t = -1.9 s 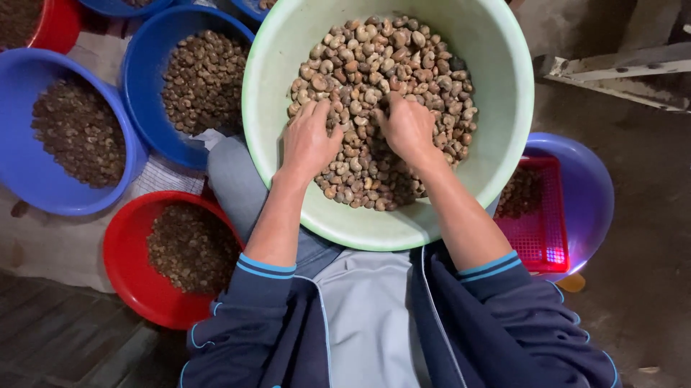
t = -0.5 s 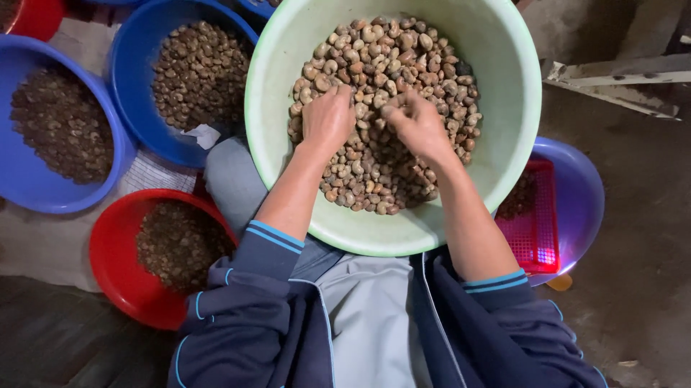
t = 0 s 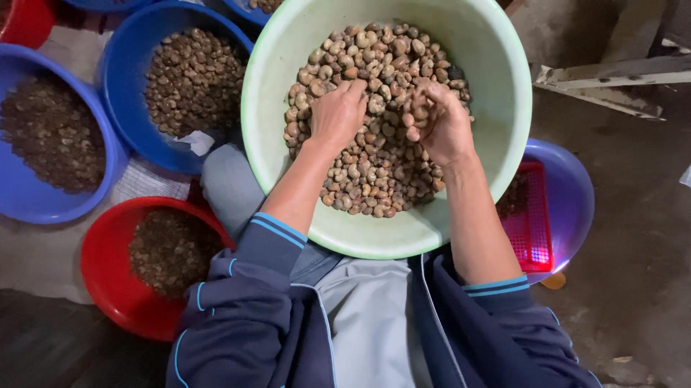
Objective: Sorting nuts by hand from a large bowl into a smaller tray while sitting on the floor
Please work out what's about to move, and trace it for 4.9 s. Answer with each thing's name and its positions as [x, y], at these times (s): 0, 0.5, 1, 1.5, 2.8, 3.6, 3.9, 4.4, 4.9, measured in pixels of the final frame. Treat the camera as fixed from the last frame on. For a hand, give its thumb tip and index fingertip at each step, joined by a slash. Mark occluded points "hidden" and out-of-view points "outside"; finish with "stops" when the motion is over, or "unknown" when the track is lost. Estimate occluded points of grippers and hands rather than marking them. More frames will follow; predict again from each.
left hand: [362, 98]/[359, 95] [361, 98]/[356, 95] [362, 103]/[358, 96] [345, 69]/[355, 73] [362, 88]/[360, 83] [363, 79]/[357, 58] [363, 67]/[362, 61] [339, 79]/[343, 93] [338, 130]/[340, 133]
right hand: [434, 84]/[421, 101] [401, 84]/[402, 76] [399, 94]/[401, 65] [377, 93]/[383, 82] [411, 82]/[418, 80] [412, 93]/[423, 87] [423, 81]/[420, 85] [368, 136]/[375, 133] [368, 141]/[368, 132]

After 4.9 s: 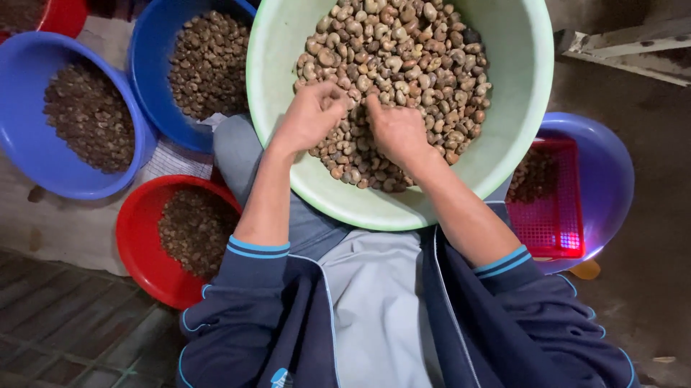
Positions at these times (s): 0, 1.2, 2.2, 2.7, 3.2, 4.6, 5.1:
handful of cashew nuts: hidden hidden [421, 117] hidden hidden [429, 120] [404, 136]
left hand: [342, 103]/[345, 107] [349, 123]/[348, 117] [371, 103]/[364, 106] [366, 118]/[351, 125] [357, 93]/[361, 87] [317, 132]/[313, 143] [334, 141]/[320, 139]
right hand: [376, 115]/[376, 107] [372, 145]/[382, 133] [426, 76]/[425, 99] [390, 111]/[390, 98] [389, 108]/[401, 102] [433, 84]/[411, 88] [383, 125]/[394, 142]

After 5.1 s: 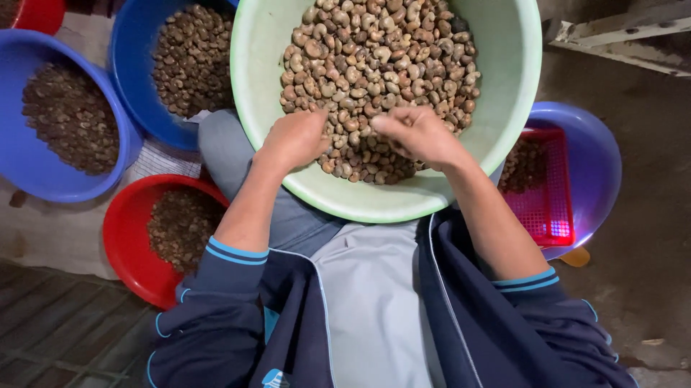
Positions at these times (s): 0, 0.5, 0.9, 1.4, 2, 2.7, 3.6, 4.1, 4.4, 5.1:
handful of cashew nuts: [397, 132] [375, 147] [360, 157] [376, 139] [384, 133] [532, 188] hidden hidden hidden hidden
left hand: [327, 138]/[312, 137] [329, 106]/[326, 105] [327, 96]/[323, 98] [389, 133]/[380, 123] [385, 138]/[376, 118] [379, 127]/[383, 126] [369, 139]/[371, 134] stops
right hand: [376, 122]/[388, 138] [358, 159]/[353, 148] [344, 138]/[343, 144] [377, 87]/[366, 121] [397, 80]/[385, 106] [557, 176]/[540, 174] [449, 117]/[449, 93] [377, 170]/[369, 137] [421, 143]/[423, 137] [430, 116]/[428, 103]

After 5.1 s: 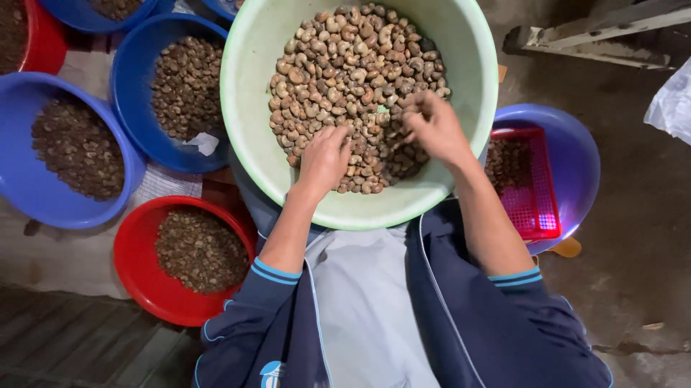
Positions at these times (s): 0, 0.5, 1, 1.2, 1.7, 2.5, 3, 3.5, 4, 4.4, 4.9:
left hand: [349, 145]/[350, 135] [355, 144]/[348, 135] [339, 122]/[337, 108] [340, 120]/[343, 109] [361, 150]/[359, 142] [359, 154]/[363, 142] [360, 160]/[360, 155] [365, 146]/[363, 146] [358, 171]/[359, 159] [363, 139]/[358, 136] [337, 119]/[343, 129]
right hand: [408, 116]/[406, 104] [387, 121]/[391, 122] [369, 162]/[377, 132] [373, 154]/[381, 144] [437, 92]/[434, 101] [374, 171]/[387, 152] [382, 156]/[386, 151] [400, 111]/[405, 129] [376, 132]/[381, 134] [376, 129]/[381, 135] [418, 76]/[428, 97]

